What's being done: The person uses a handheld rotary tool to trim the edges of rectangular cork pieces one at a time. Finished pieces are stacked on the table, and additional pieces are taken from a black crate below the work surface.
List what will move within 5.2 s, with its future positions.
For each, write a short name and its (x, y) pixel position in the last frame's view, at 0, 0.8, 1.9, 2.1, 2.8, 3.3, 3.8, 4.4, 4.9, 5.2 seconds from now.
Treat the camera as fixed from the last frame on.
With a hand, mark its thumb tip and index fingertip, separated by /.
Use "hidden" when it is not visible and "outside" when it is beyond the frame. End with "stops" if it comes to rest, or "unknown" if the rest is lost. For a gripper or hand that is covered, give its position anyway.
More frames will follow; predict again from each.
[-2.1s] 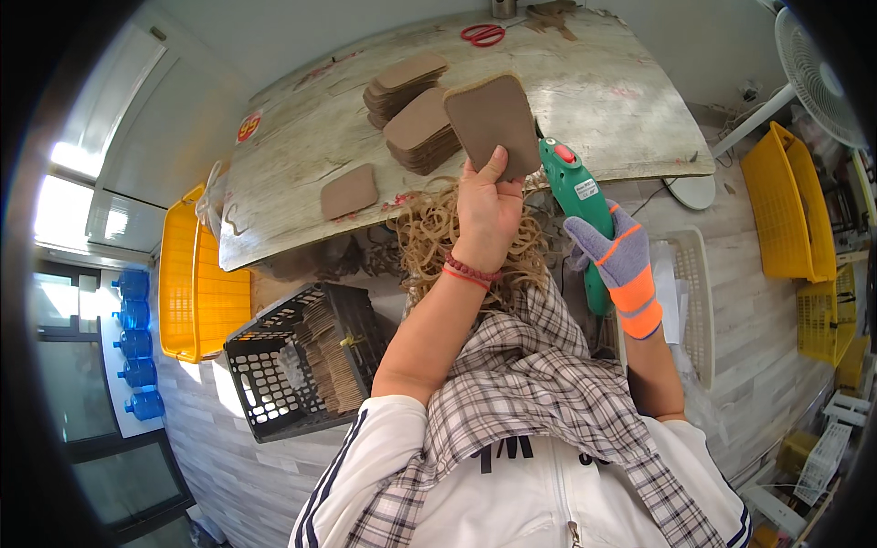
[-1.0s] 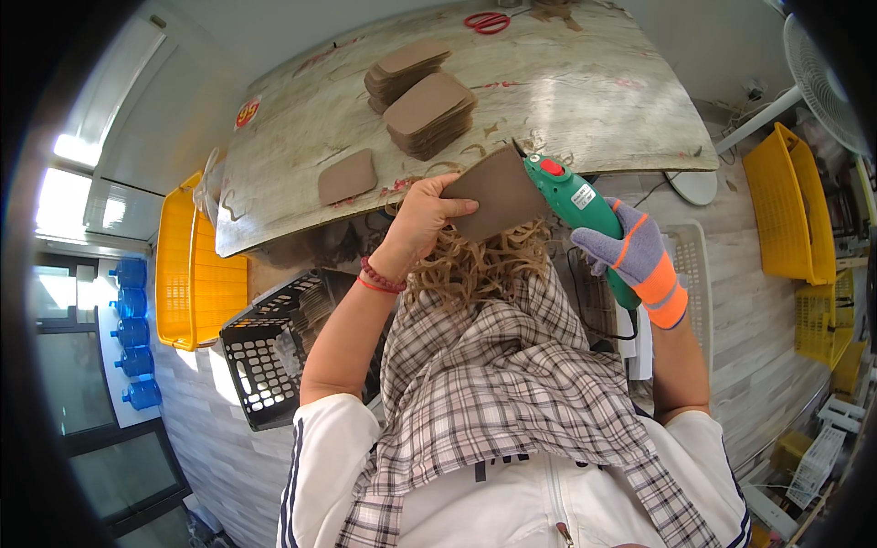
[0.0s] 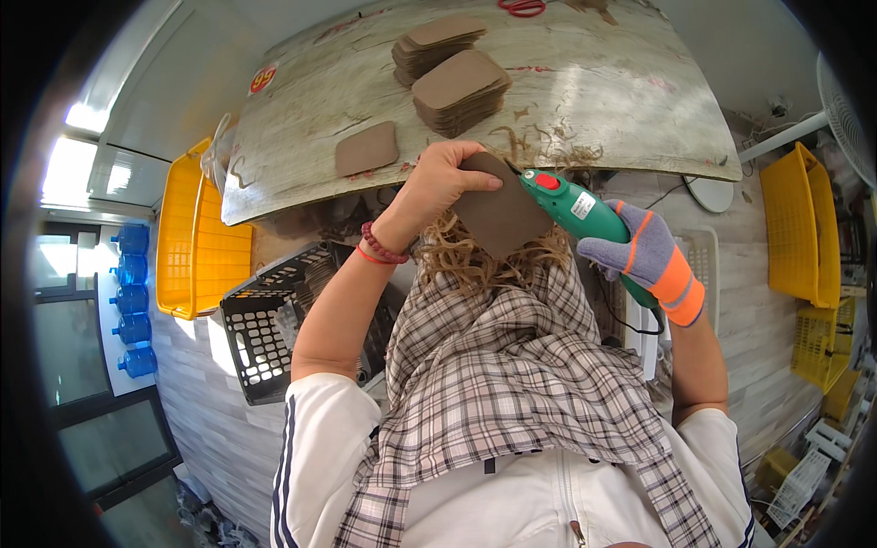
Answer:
green electric cutter: (578, 212) (571, 217) (566, 214) (572, 208) (591, 222) (590, 214) (603, 183) (634, 169) (637, 210) (626, 206)
brown rectangular cork piece: (499, 207) (462, 187) (468, 195) (410, 159) (364, 147) stops
brown rectangular cork piece: (459, 78) (459, 78) (459, 78) (459, 78) (463, 80) (444, 61) (505, 73) (551, 120) (532, 140) (536, 159)
left hand: (496, 184)/(497, 173) (451, 166)/(446, 153) (459, 178)/(457, 151) (395, 144)/(373, 106) (441, 96)/(416, 74) (443, 78)/(427, 70) (515, 93)/(495, 75) (550, 145)/(541, 124) (513, 156)/(519, 126) (518, 174)/(526, 149)
right hand: (579, 248)/(590, 230) (572, 251)/(581, 222) (569, 250)/(582, 225) (571, 240)/(582, 219) (587, 249)/(598, 230) (585, 239)/(597, 222) (587, 207)/(598, 200) (620, 193)/(627, 188) (635, 245)/(642, 222) (618, 237)/(630, 215)

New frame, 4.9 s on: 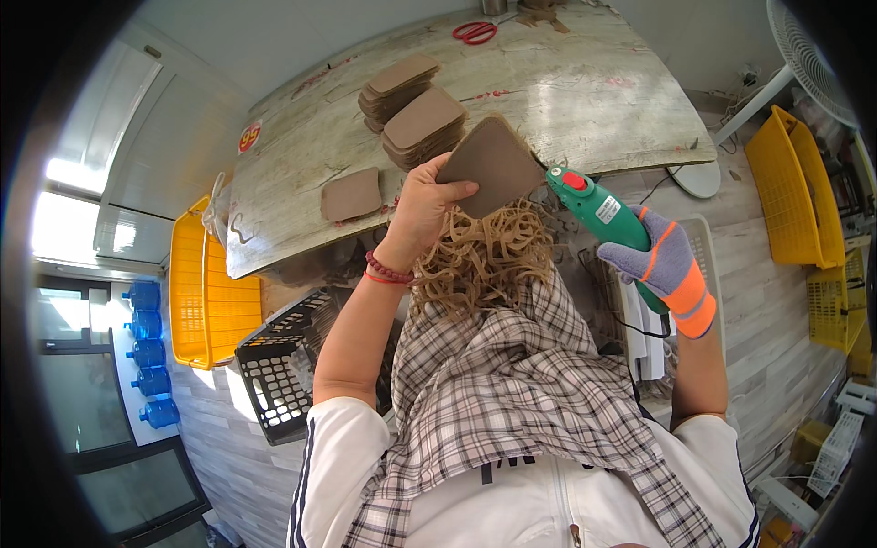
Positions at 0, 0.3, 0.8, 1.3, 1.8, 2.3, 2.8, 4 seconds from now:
green electric cutter: (602, 214) (589, 212) (584, 220) (557, 230) (527, 209) (557, 225) (560, 227) (589, 171)
brown rectangular cork piece: (491, 166) (498, 183) (469, 197) (470, 217) (395, 205) (340, 195) stops
brown rectangular cork piece: (422, 118) (422, 118) (422, 118) (422, 118) (422, 118) (422, 118) (424, 110) (506, 123)
left hand: (476, 184)/(478, 154) (484, 201)/(489, 175) (455, 194)/(452, 177) (464, 200)/(465, 189) (386, 195)/(383, 178) (389, 147)/(366, 125) (415, 119)/(397, 114) (510, 144)/(496, 129)
right hand: (603, 249)/(611, 224) (584, 244)/(598, 220) (583, 254)/(591, 236) (560, 263)/(573, 243) (528, 239)/(538, 220) (556, 250)/(566, 235) (557, 251)/(567, 234) (575, 198)/(589, 191)

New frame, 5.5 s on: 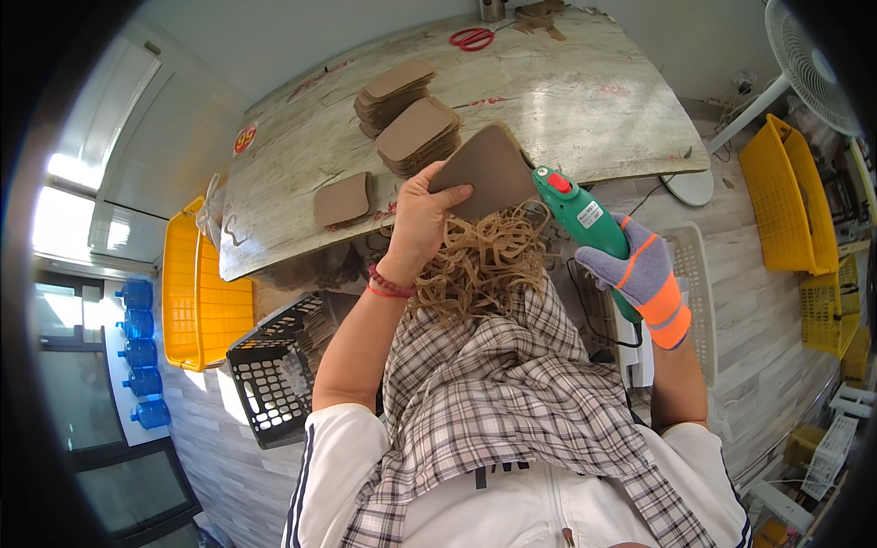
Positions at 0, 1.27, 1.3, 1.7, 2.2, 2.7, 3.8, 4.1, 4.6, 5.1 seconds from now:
green electric cutter: (584, 221) (535, 233) (532, 233) (496, 225) (551, 223) (553, 231) (560, 212) (569, 202) (587, 212) (570, 225)
brown rectangular cork piece: (484, 171) (459, 237) (457, 237) (433, 252) (337, 199) stops
brown rectangular cork piece: (415, 129) (415, 129) (415, 129) (415, 129) (415, 129) (416, 127) (461, 134) (487, 148) (486, 171) (491, 210)
left hand: (470, 188)/(469, 164) (459, 219)/(463, 193) (458, 220)/(463, 191) (435, 228)/(440, 176) (343, 174)/(329, 155) (409, 141)/(386, 123) (475, 153)/(452, 133) (499, 172)/(482, 150) (480, 197)/(476, 163) (474, 228)/(485, 197)
right hand: (578, 253)/(592, 227) (537, 269)/(553, 250) (534, 268)/(550, 248) (500, 256)/(513, 238) (544, 249)/(553, 238) (548, 257)/(560, 241) (546, 239)/(560, 230) (555, 228)/(570, 221) (582, 244)/(590, 226) (567, 259)/(578, 233)

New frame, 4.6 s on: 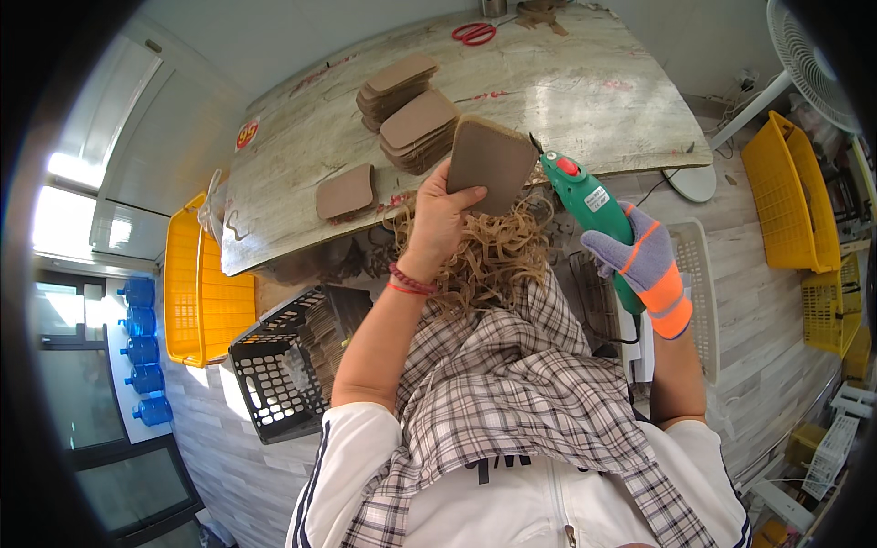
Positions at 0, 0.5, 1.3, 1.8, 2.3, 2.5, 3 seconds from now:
green electric cutter: (592, 205) (575, 218) (557, 233) (534, 223) (558, 217) (561, 221) (566, 233)
brown rectangular cork piece: (491, 163) (495, 203) (457, 210) (472, 231) (345, 191) (343, 191) (329, 197)
left hand: (485, 189)/(481, 156) (478, 221)/(490, 190) (453, 195)/(449, 179) (470, 218)/(475, 178) (337, 185)/(321, 160) (329, 184)/(313, 165) (413, 133)/(393, 114)
right hand: (586, 237)/(594, 219) (572, 252)/(583, 227) (561, 266)/(572, 247) (537, 258)/(551, 237) (556, 242)/(566, 227) (559, 247)/(569, 234) (562, 258)/(573, 240)

